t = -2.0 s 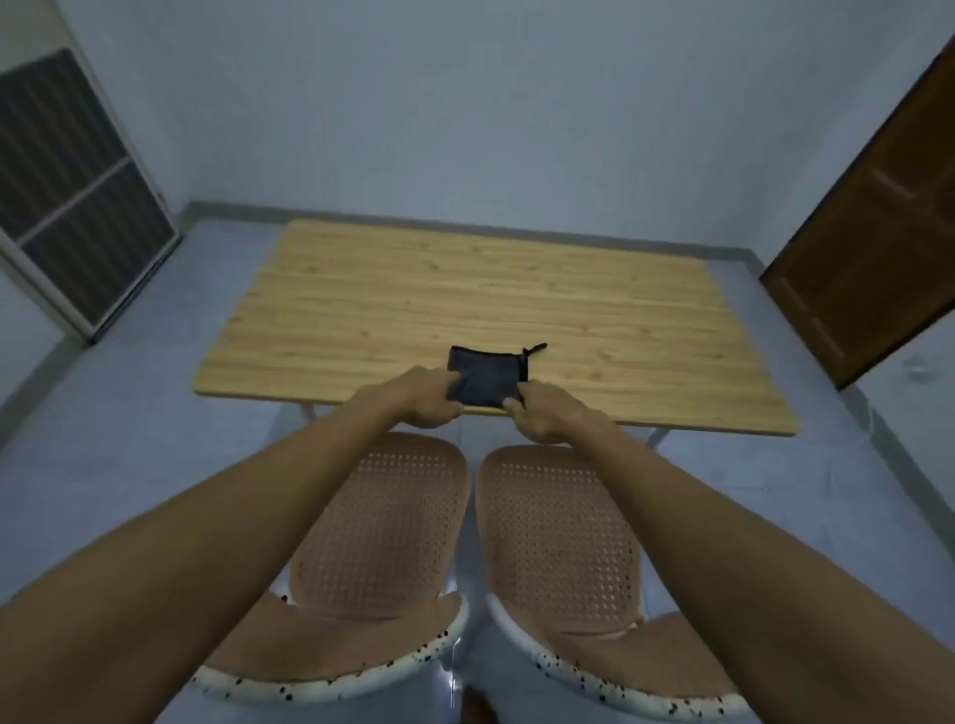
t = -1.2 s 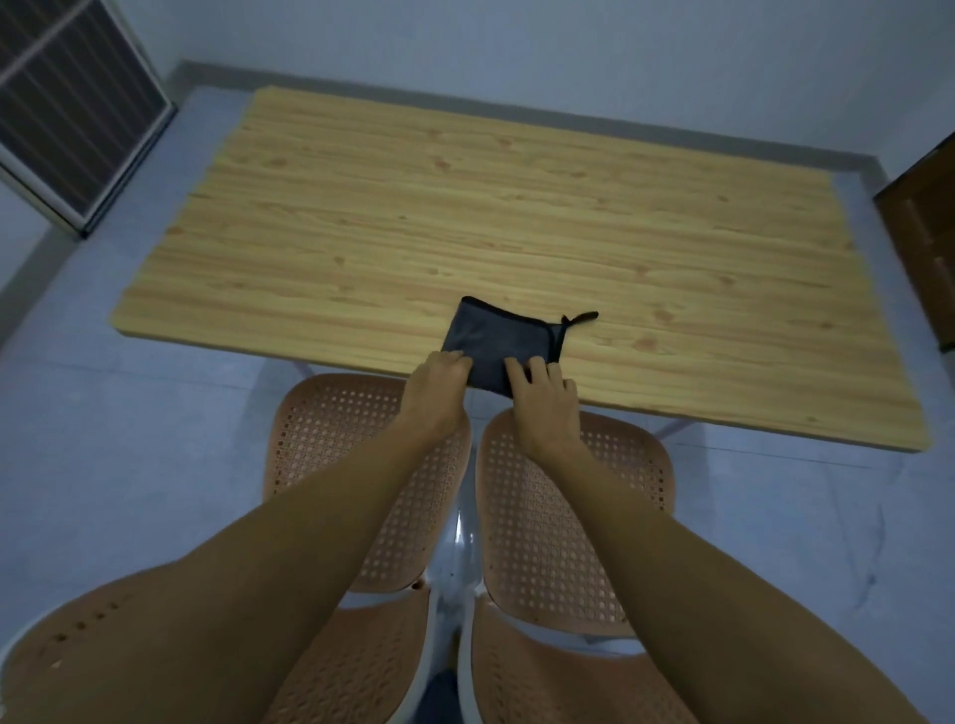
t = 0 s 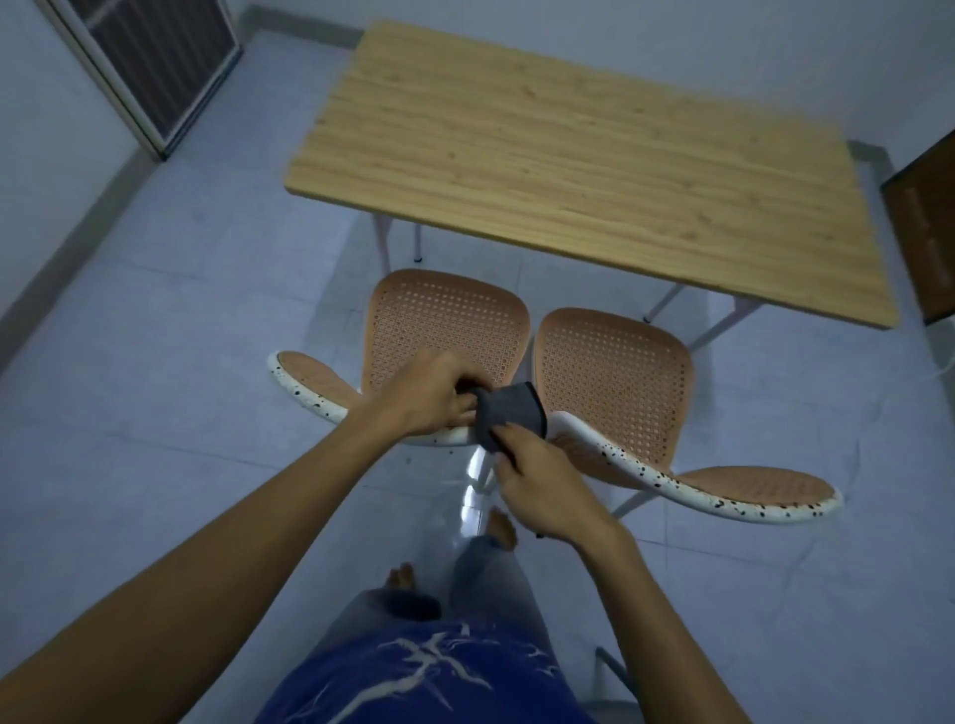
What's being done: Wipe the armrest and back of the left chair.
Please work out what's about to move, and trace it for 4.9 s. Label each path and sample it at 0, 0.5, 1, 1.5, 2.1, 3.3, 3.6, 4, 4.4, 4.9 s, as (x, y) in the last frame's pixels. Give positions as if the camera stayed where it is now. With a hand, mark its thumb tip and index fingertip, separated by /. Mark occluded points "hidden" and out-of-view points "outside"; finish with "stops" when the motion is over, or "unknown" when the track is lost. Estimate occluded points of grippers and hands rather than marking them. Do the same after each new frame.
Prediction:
dark gray rag: (510, 412) (488, 418) (497, 408) (500, 413) (485, 421) (476, 426) (459, 428) (448, 424) (455, 422) (426, 427)
left hand: (476, 400)/(493, 385) (419, 410)/(436, 400) (430, 452)/(442, 441) (423, 437)/(443, 423) (425, 436)/(435, 435) (365, 434)/(384, 420) (372, 445)/(386, 413) (378, 447)/(388, 411) (351, 427)/(371, 382) (316, 408)/(339, 372)
right hand: (497, 450)/(487, 452) (506, 402)/(512, 396) (507, 401)/(516, 409) (500, 395)/(505, 406) (478, 421)/(491, 417) (470, 423)/(493, 392) (443, 465)/(460, 413) (414, 471)/(434, 418) (430, 473)/(436, 416) (424, 469)/(391, 407)

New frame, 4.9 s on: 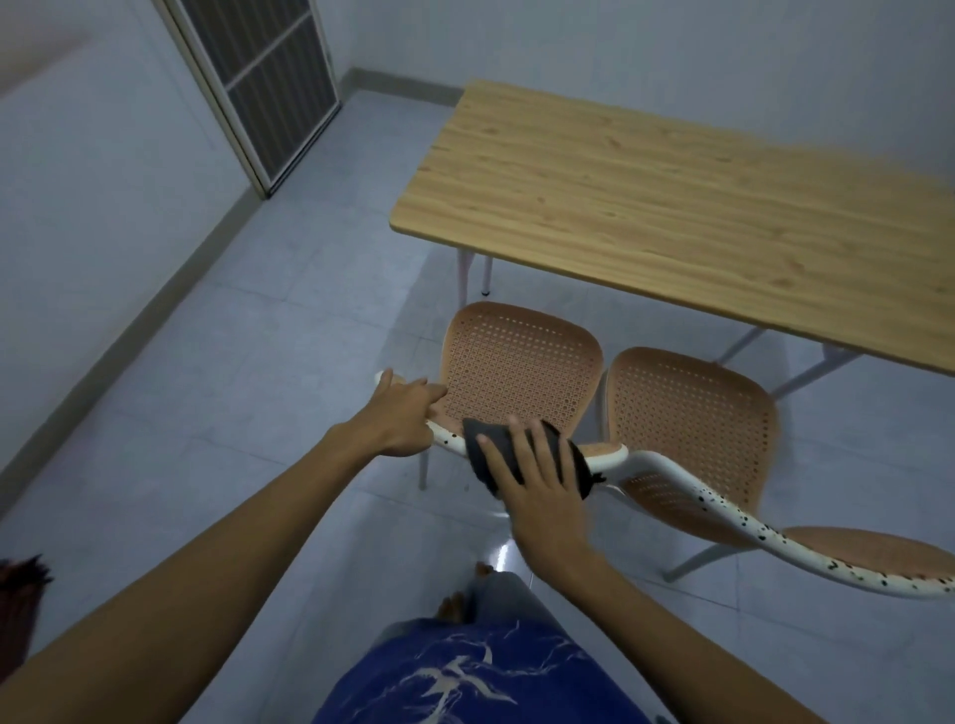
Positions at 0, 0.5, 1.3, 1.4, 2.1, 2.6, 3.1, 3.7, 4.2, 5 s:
dark gray rag: (522, 454) (493, 444) (447, 429) (438, 422) (410, 406) (395, 394) (396, 388) (395, 416) (386, 406) (436, 428)
left hand: (424, 427)/(443, 395) (396, 405)/(422, 369) (385, 355)/(403, 368) (380, 346)/(402, 370) (357, 320)/(388, 340) (349, 314)/(384, 348) (330, 323)/(368, 360) (330, 311)/(364, 348) (340, 322)/(371, 359) (382, 360)/(395, 364)
right hand: (517, 496)/(493, 432) (477, 496)/(454, 424) (426, 447)/(433, 396) (428, 453)/(425, 398) (378, 402)/(391, 367) (384, 412)/(386, 369) (380, 362)/(381, 383) (368, 390)/(376, 384) (380, 372)/(379, 363) (423, 436)/(454, 408)

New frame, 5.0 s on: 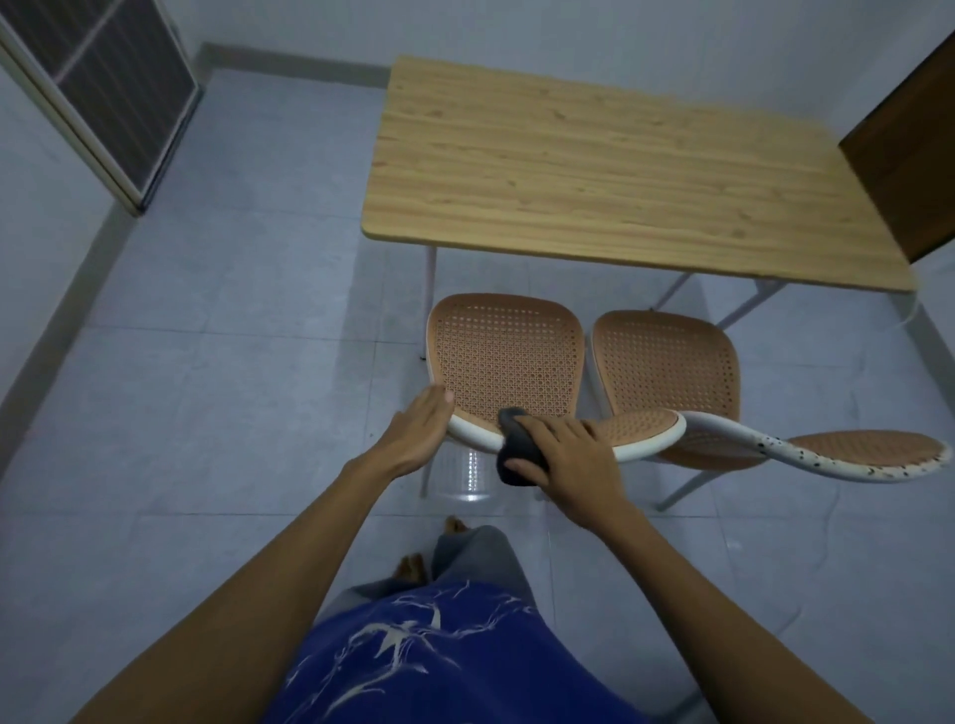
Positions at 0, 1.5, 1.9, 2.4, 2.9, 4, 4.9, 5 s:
dark gray rag: (518, 445) (491, 435) (498, 433) (567, 444) (594, 444) (618, 441) (660, 435) (668, 427)
left hand: (450, 390)/(446, 388) (446, 407)/(436, 386) (448, 402)/(438, 384) (451, 401)/(446, 394) (492, 420)/(484, 395) (521, 434)/(507, 423) (545, 431)/(526, 435) (543, 432)/(523, 434)
right hand: (512, 457)/(526, 420) (462, 425)/(457, 404) (463, 456)/(470, 401) (544, 460)/(556, 426) (585, 452)/(594, 422) (616, 436)/(626, 420) (639, 406)/(658, 425) (643, 404)/(659, 421)

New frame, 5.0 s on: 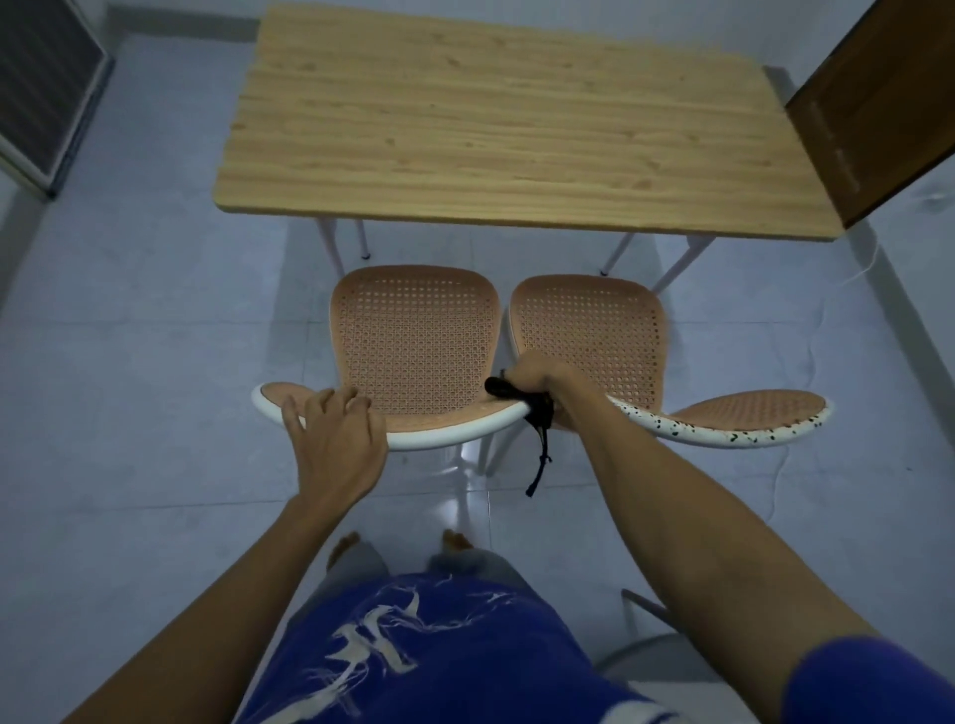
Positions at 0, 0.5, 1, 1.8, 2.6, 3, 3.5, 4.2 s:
dark gray rag: (527, 402) (499, 426) (524, 391) (521, 408) (495, 418) (466, 408) (432, 416) (321, 425)
left hand: (369, 417)/(363, 419) (369, 406)/(369, 407) (366, 411)/(362, 410) (368, 412)/(365, 412) (368, 410)/(366, 411) (311, 407)/(309, 387) (291, 403)/(259, 383) (260, 396)/(254, 376)
right hand: (501, 378)/(517, 395) (487, 387)/(497, 404) (496, 386)/(508, 404) (502, 382)/(515, 400) (456, 405)/(467, 415) (447, 400)/(452, 411) (414, 402)/(411, 409) (292, 391)/(280, 395)

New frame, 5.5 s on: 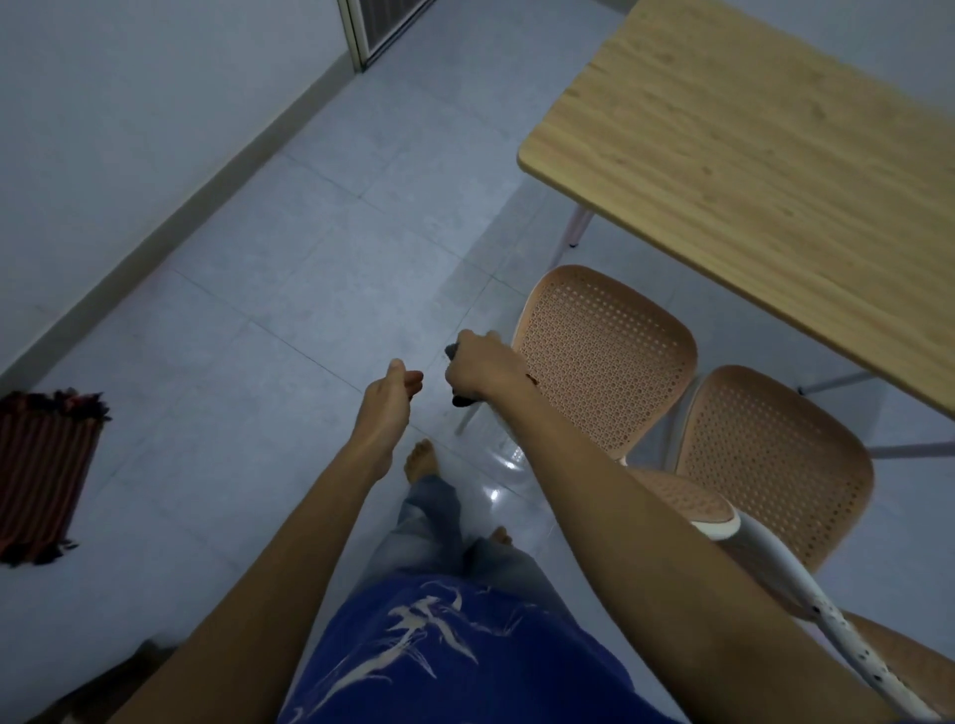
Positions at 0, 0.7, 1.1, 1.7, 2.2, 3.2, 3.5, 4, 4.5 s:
dark gray rag: (466, 385) (531, 429) (634, 495) (694, 507) (689, 496) (639, 499) (642, 491) (678, 428) (715, 347)
tan and white plastic chair: (597, 379) (597, 379) (597, 379) (597, 379) (597, 379) (589, 385) (588, 380) (617, 346) (627, 315)
left hand: (395, 361)/(419, 373) (484, 397)/(479, 371) (537, 442)/(530, 401) (597, 470)/(587, 466) (604, 479)/(593, 475) (529, 467)/(563, 435) (519, 435)/(570, 427) (568, 377)/(611, 370) (613, 293)/(651, 289)
right hand: (458, 369)/(465, 351) (501, 432)/(515, 371) (603, 505)/(609, 466) (711, 508)/(709, 489) (718, 490)/(702, 492) (610, 509)/(628, 477) (624, 495)/(631, 468) (666, 442)/(668, 408) (702, 364)/(703, 329)

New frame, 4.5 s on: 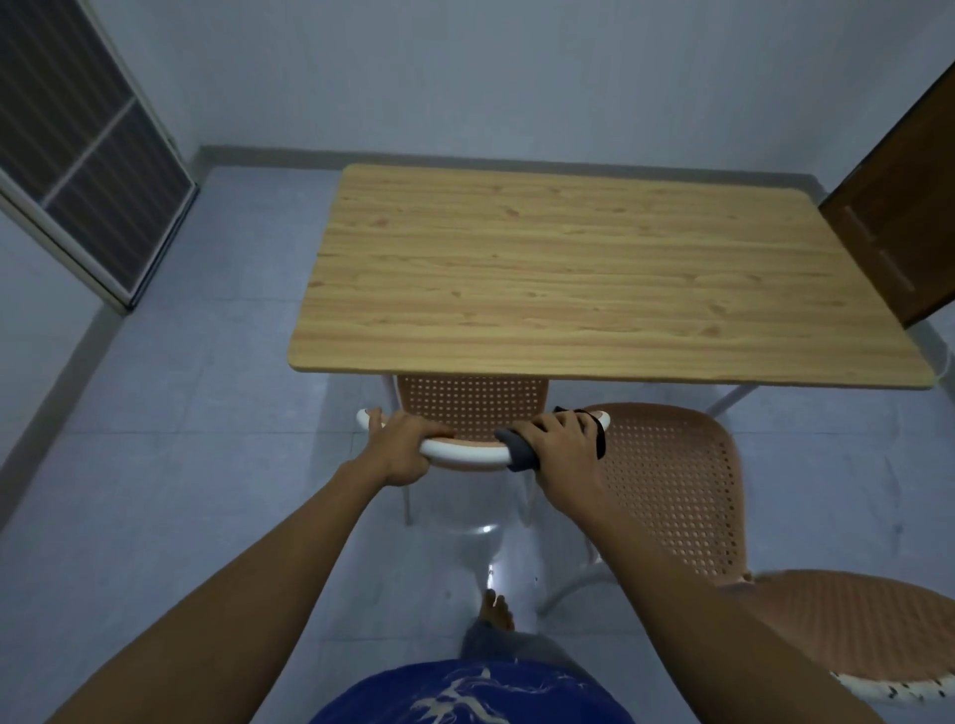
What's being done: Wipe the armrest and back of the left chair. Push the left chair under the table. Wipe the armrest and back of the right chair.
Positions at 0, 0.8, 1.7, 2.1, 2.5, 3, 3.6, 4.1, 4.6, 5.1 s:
dark gray rag: (534, 445) (527, 405) (560, 427) (746, 595) (711, 620) (717, 614) (705, 626) (735, 636) (808, 668) (820, 666)
tan and white plastic chair: (472, 425) (468, 412) (457, 408) stops
left hand: (423, 455)/(455, 430) (422, 411)/(453, 392) (516, 471)/(527, 415) (626, 616)/(635, 559) (667, 646)/(664, 588) (681, 670)/(696, 590) (681, 651)/(696, 597) (696, 643)/(728, 596) (715, 650)/(737, 652) (738, 655)/(731, 600)
right hand: (534, 465)/(517, 436) (530, 420)/(512, 396) (580, 444)/(557, 422) (769, 609)/(744, 589) (695, 640)/(711, 602) (727, 644)/(730, 612) (702, 614)/(712, 590) (749, 599)/(749, 603) (773, 693)/(812, 643) (840, 662)/(904, 676)

